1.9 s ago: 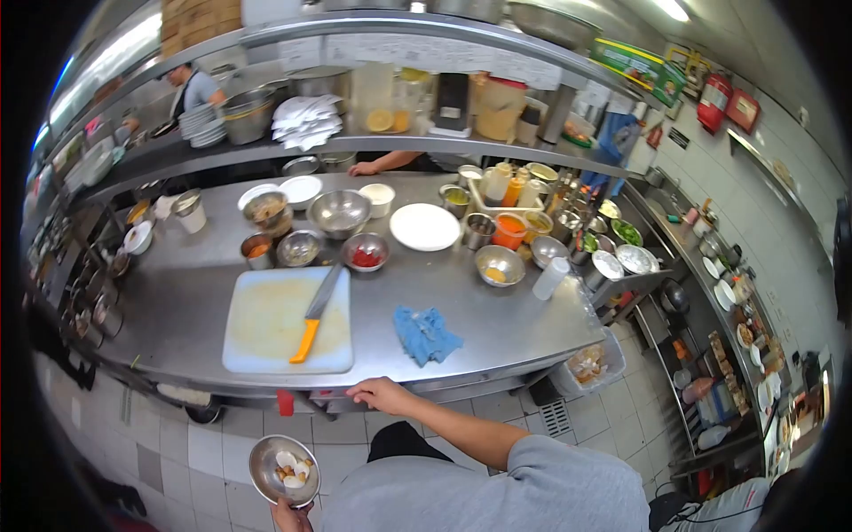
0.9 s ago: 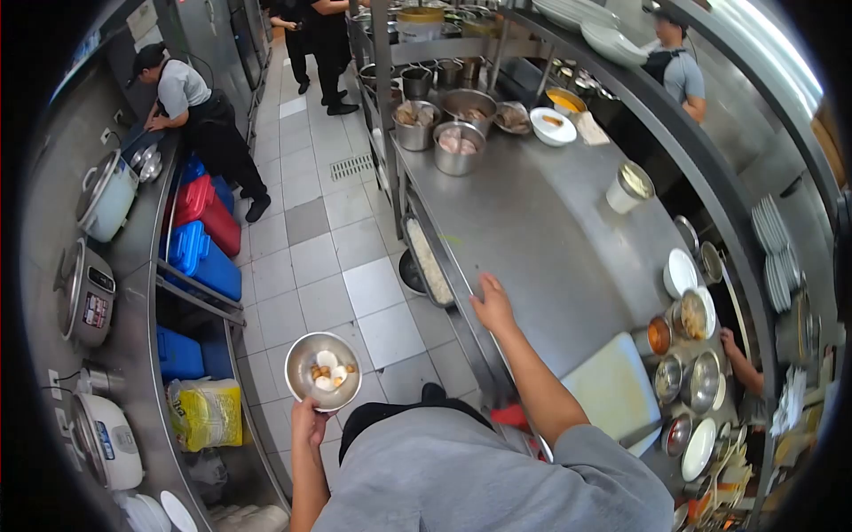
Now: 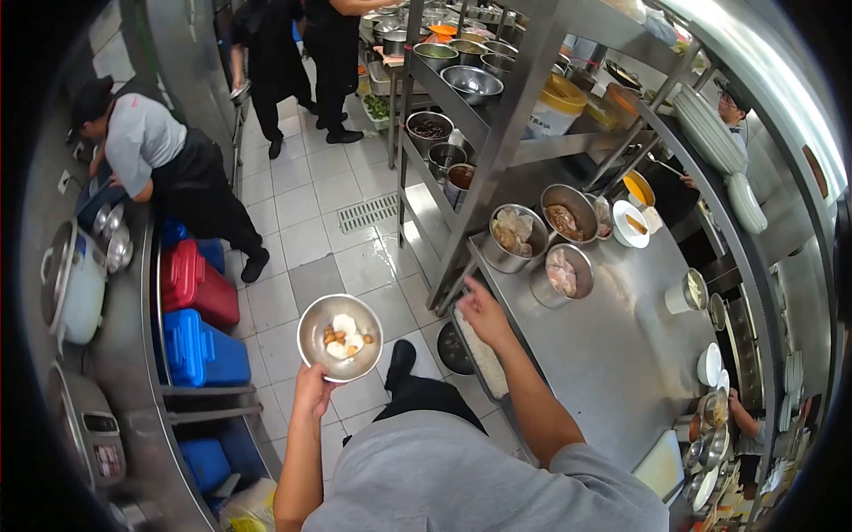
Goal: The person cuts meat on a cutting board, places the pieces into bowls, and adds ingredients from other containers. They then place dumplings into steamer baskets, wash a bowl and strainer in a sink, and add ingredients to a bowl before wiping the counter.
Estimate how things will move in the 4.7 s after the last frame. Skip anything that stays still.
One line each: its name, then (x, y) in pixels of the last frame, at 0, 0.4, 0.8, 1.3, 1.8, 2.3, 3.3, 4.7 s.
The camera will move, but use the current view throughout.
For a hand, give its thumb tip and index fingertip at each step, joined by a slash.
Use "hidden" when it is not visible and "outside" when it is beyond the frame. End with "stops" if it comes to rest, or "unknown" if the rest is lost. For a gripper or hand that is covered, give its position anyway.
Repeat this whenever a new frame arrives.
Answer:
small steel mixing bowl with ingredients: (339, 338) (362, 247) (367, 201) (374, 152) (387, 149) (404, 151) (413, 153) (415, 156)
metal spoon: hidden (443, 175) (466, 168) (466, 162) (457, 150) (458, 150) (458, 159) (408, 146)
left hand: (325, 370)/(324, 348) (340, 264)/(343, 254) (342, 206)/(350, 202) (352, 149)/(365, 151) (363, 145)/(376, 148) (381, 148)/(394, 149) (391, 149)/(401, 151) (393, 152)/(403, 154)
right hand: (460, 305)/(466, 281) (430, 180)/(449, 171) (462, 164)/(465, 169) (468, 162)/(468, 164) (460, 150)/(461, 152) (465, 154)/(464, 156) (465, 165)/(464, 165) (407, 153)/(408, 153)

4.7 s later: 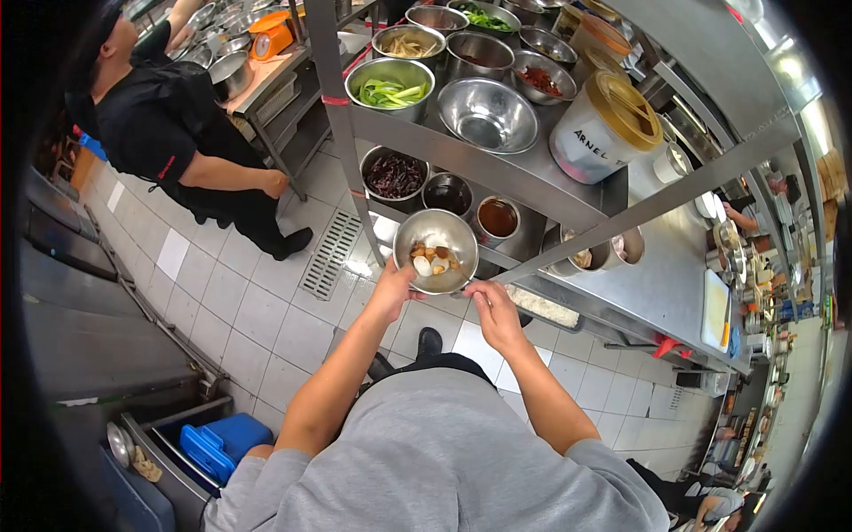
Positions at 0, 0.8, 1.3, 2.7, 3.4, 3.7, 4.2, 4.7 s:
small steel mixing bowl with ingredients: (435, 251) (396, 247) (263, 238) (297, 93) (303, 87) (301, 98) (279, 94) (325, 68)
metal spoon: (459, 279) (509, 230) hidden hidden hidden hidden hidden hidden
handful of carrot slices: hidden hidden hidden hidden outside (290, 83) (279, 95) (325, 70)
left hand: (415, 274)/(411, 253) (374, 275)/(376, 255) (241, 264)/(248, 249) (272, 104)/(283, 98) (281, 96)/(293, 95) (282, 105)/(291, 104) (260, 104)/(269, 98) (305, 71)/(310, 71)
right hand: (476, 296)/(472, 291) (510, 231)/(509, 232) (349, 249)/(351, 246) outside/(459, 3) outside (291, 75)/(294, 73) (363, 52)/(371, 48) (448, 21)/(454, 22)

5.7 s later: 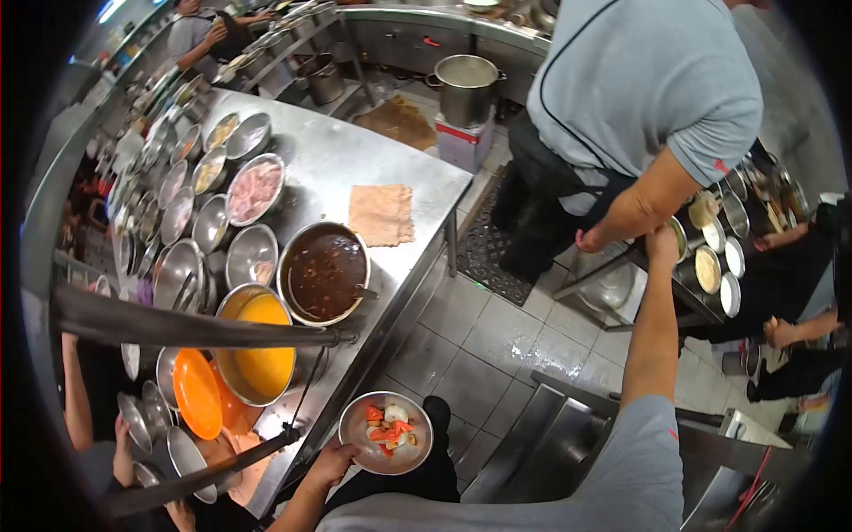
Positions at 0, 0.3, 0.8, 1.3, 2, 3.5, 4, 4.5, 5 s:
small steel mixing bowl with ingredients: (386, 432) (385, 437) (368, 466) outside outside outside hidden hidden hidden
handful of carrot slices: (386, 431) (385, 436) (369, 466) outside outside outside hidden hidden hidden
handful of chopped leek pieces: hidden (658, 230) (580, 339) (319, 531) outside outside outside hidden hidden
left hand: (355, 449)/(359, 438) (356, 455)/(356, 436) (342, 480)/(347, 466) outside/(298, 529) outside unknown
right hand: (649, 220)/(657, 223) (662, 217)/(667, 218) (596, 328)/(585, 340) outside outside unknown

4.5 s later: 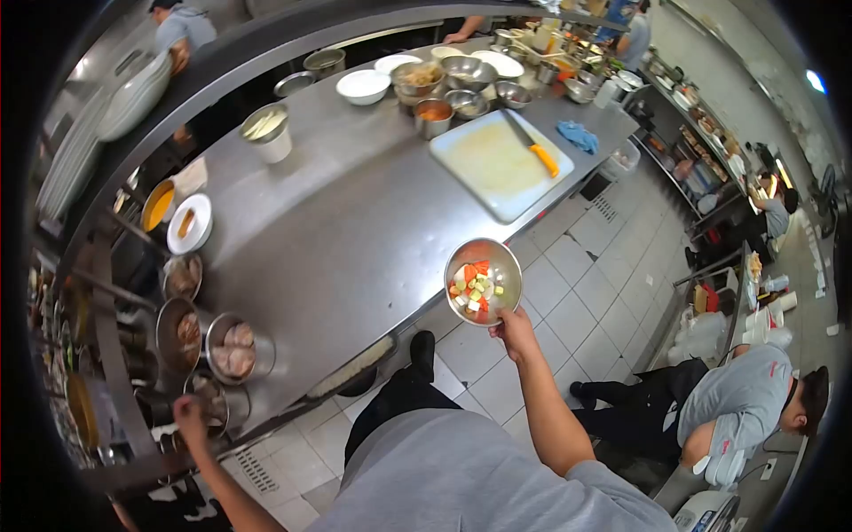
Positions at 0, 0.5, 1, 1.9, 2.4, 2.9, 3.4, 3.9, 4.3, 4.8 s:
small steel mixing bowl with ingredients: (483, 281) (565, 155) (560, 133) (558, 115) stops
handful of carrot slices: (473, 283) (558, 160) (558, 136) (556, 120) stops
handful of chopped leek pieces: (477, 286) (560, 162) (556, 136) (554, 119) stops
small plastic bag of meat: (209, 406) (449, 131) (551, 100) (616, 94) (604, 99) (596, 99) (584, 91) (572, 96) (579, 94) (579, 94)
knife with orange handle: (531, 144) (531, 144) (531, 144) (583, 153) (570, 145) (581, 166) (601, 180) (545, 157) (562, 173) (577, 158)
left hand: (198, 404)/(190, 397) (369, 216)/(374, 206) (506, 141)/(489, 143) (557, 136)/(555, 142) (554, 140)/(547, 141) (551, 140)/(544, 143) (537, 129)/(532, 135) (531, 141)/(525, 145) (504, 142)/(501, 146) (526, 120)/(522, 126)
right hand: (499, 311)/(494, 305) (572, 170)/(566, 172) (569, 135)/(562, 141) (600, 162)/(596, 155) (592, 156)/(589, 152) (605, 178)/(605, 173) (628, 194)/(627, 190) (570, 170)/(571, 166) (594, 184)/(594, 180) (596, 166)/(593, 158)

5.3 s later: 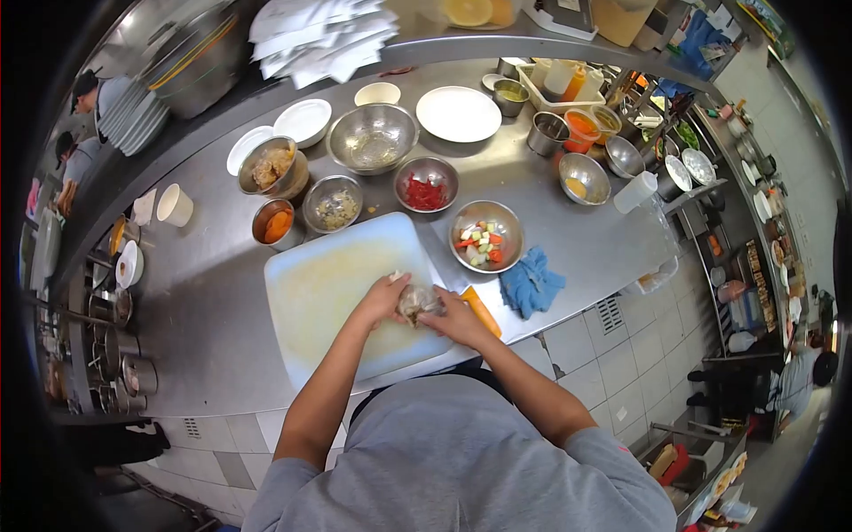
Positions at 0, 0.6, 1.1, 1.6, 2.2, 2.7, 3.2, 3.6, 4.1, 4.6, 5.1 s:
small steel mixing bowl with ingredients: (486, 237) (486, 237) (486, 237) (486, 237) (486, 237) (496, 232) (482, 98) (462, 80) (465, 75) (475, 75) (475, 75)
small plastic bag of meat: (418, 302) (534, 212) (534, 223) (510, 184) (671, 210) hidden hidden hidden hidden hidden hidden
blue cloth: (531, 282) (531, 282) (531, 282) (531, 282) (531, 282) (531, 282) (531, 282) (531, 282) (531, 282) (532, 282) (569, 273)
left hand: (408, 280)/(414, 288) (469, 201)/(479, 200) (487, 208)/(491, 192) (477, 179)/(480, 172) (517, 251)/(510, 242) (472, 246)/(469, 246) (464, 105)/(466, 104) (453, 75)/(451, 74) (452, 80)/(447, 81) (544, 284)/(553, 270) (596, 273)/(600, 270)
right hand: (419, 318)/(435, 292) (516, 219)/(509, 212) (496, 210)/(493, 211) (496, 156)/(489, 152) (594, 232)/(596, 222) (690, 227)/(699, 231) (603, 256)/(600, 249) (593, 251)/(594, 247) (592, 253)/(593, 250) (586, 265)/(588, 251) (610, 286)/(608, 262)

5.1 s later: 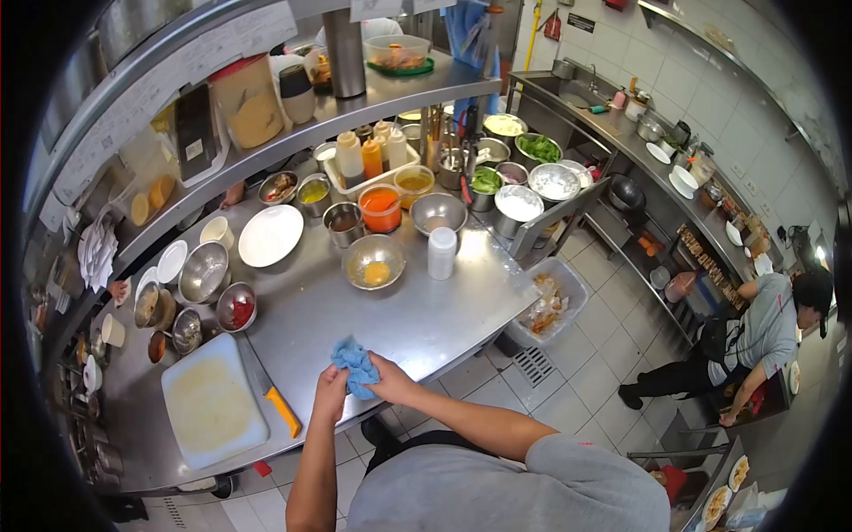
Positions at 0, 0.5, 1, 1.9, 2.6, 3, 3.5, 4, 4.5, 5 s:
blue cloth: (355, 366) (395, 335) (395, 335) hidden hidden hidden hidden hidden hidden hidden
small empty steel bowl: hidden hidden hidden (717, 181) (714, 169) (656, 137) (597, 99) (584, 88) (575, 96) (585, 85)
left hand: (348, 368)/(355, 363) (412, 394)/(404, 369) (528, 370)/(527, 363) (644, 210)/(641, 212) (629, 170)/(627, 172) (616, 184)/(612, 186) (593, 175)/(590, 178) (551, 119)/(550, 120) (568, 91)/(569, 90) (570, 122)/(570, 126)
right hand: (356, 381)/(359, 355) (422, 390)/(423, 362) (612, 367)/(610, 361) (683, 257)/(680, 260) (718, 184)/(719, 186) (661, 144)/(656, 142) (603, 104)/(599, 104) (587, 93)/(591, 89) (575, 103)/(575, 104) (587, 93)/(587, 93)

